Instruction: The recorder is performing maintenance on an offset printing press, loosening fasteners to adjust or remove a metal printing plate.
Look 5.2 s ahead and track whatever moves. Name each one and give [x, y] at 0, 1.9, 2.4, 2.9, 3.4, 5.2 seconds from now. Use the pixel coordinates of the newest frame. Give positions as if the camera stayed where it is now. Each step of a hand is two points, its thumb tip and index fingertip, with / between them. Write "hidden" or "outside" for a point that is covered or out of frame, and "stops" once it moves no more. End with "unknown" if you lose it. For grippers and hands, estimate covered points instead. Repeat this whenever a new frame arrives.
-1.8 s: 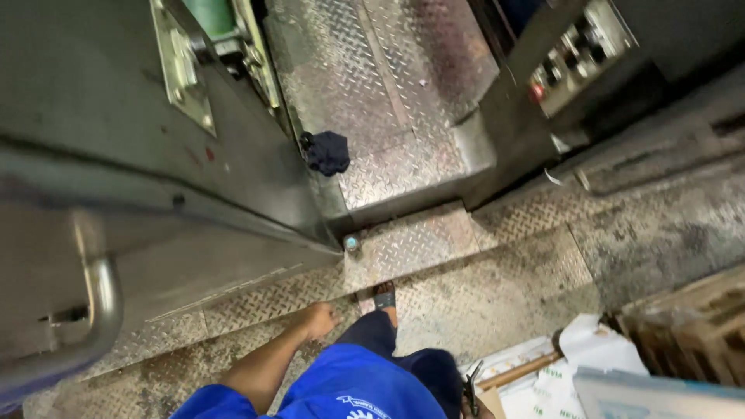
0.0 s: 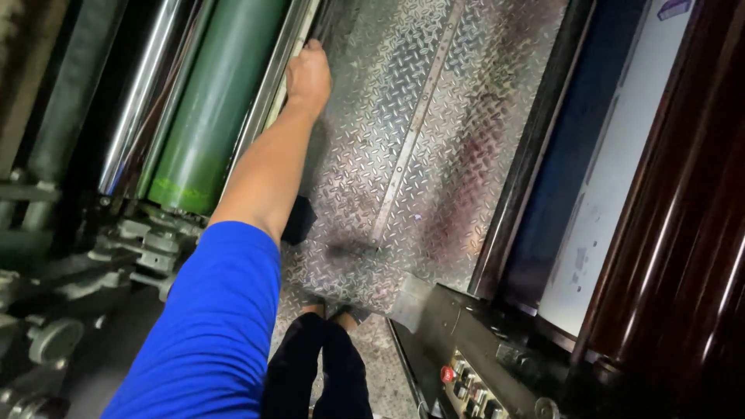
bent metal pin wrench: hidden [419, 368] [455, 402] hidden hidden outside
folding gray metal step: [320, 29] [363, 26] [363, 26] [363, 26] [363, 26] hidden
left hand: [317, 59]/[315, 49] [346, 249]/[332, 248] [376, 216]/[371, 210] [417, 216]/[409, 216] [343, 131]/[334, 124] unknown

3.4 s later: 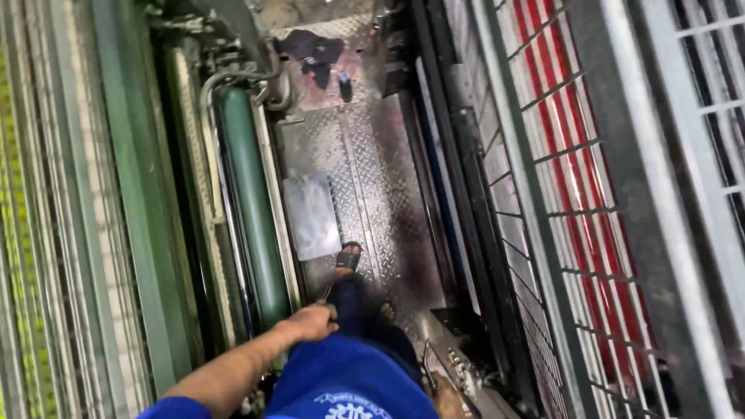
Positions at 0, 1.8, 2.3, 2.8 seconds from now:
bent metal pin wrench: hidden [354, 241] [353, 263] [336, 273]

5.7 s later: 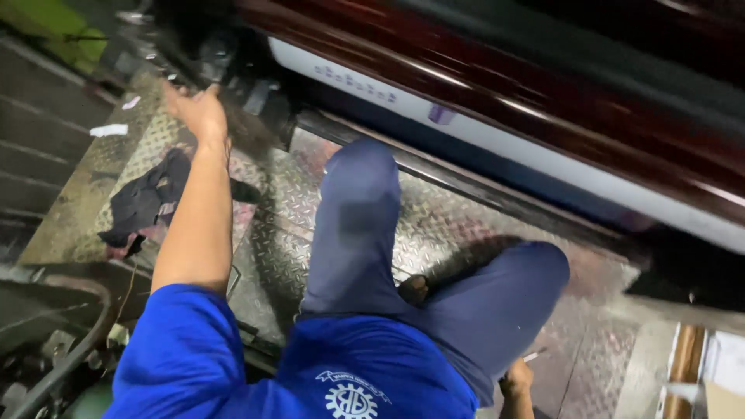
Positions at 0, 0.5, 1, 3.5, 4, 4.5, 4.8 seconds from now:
bent metal pin wrench: [530, 357] [517, 372] [550, 366] hidden hidden hidden [575, 313]
left hand: [222, 92]/[172, 74] [325, 233]/[322, 224] [324, 243]/[336, 245] [159, 246]/[137, 239] [167, 217]/[117, 223] [207, 55]/[165, 62] [202, 41]/[138, 65]
right hand: [494, 362]/[498, 363] [501, 358]/[488, 368] [534, 345]/[528, 370] unknown

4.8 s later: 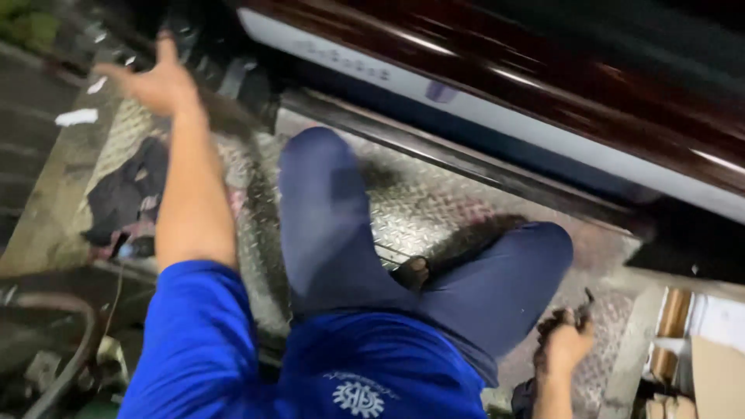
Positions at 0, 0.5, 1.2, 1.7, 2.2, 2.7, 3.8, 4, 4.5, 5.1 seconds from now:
bent metal pin wrench: [583, 312] [573, 285] [576, 283] [576, 285] stops
right hand: [568, 311]/[573, 305] [553, 285]/[584, 286] [557, 282]/[586, 284] stops

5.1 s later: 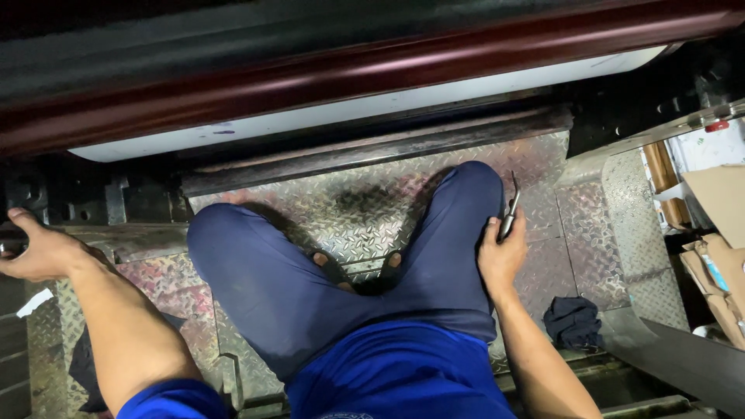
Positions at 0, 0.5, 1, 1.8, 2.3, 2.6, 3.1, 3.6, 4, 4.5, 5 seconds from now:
bent metal pin wrench: [510, 212] [504, 208] [502, 143] [495, 119] [483, 126] [479, 118] [495, 123] [477, 145] [486, 153] [490, 138] [511, 127]
left hand: [11, 211]/outside [10, 213]/outside [9, 215]/outside [421, 137]/[421, 125] [493, 128]/[490, 136] [497, 130]/[497, 135] [483, 121]/[500, 129] [474, 146]/[485, 152] [482, 131]/[492, 137] [481, 130]/[486, 141] [511, 116]/[518, 125]
right hand: [493, 220]/[517, 206] [494, 214]/[511, 197] [498, 156]/[506, 144] [491, 120]/[496, 109] [531, 153]/[505, 143] [505, 138]/[475, 148] [511, 155]/[521, 136] [478, 179]/[482, 166] [518, 171]/[497, 156] [577, 141]/[557, 145] [558, 137]/[554, 126]

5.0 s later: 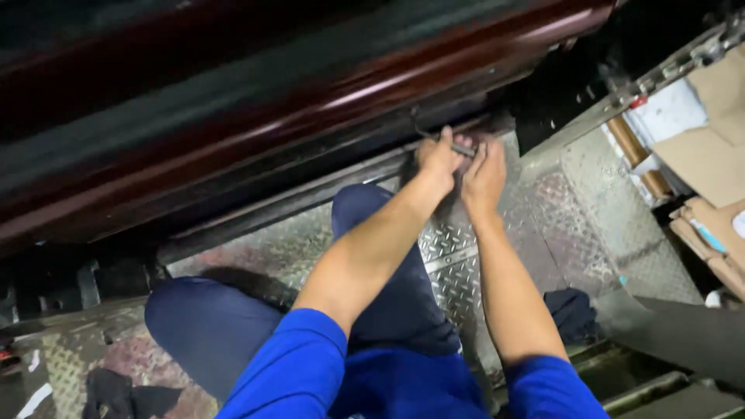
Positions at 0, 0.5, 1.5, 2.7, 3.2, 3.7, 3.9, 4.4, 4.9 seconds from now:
bent metal pin wrench: [445, 142] [433, 152] [333, 216] [206, 224] [224, 219] [238, 223] [235, 219] [235, 216] [222, 231]
left hand: [448, 131]/[456, 137] [443, 152]/[438, 151] [256, 229]/[266, 223] [206, 250]/[207, 235] [223, 237]/[222, 217] [215, 234]/[232, 225] [220, 241]/[242, 231] [228, 237]/[253, 239] [208, 243]/[239, 238]
right hand: [479, 145]/[474, 135] [454, 171]/[447, 182] [339, 214]/[332, 226] [198, 218]/[214, 235] [206, 222]/[225, 220] [226, 218]/[239, 231] [232, 219]/[234, 231] [241, 224]/[244, 239] [227, 217]/[214, 232]

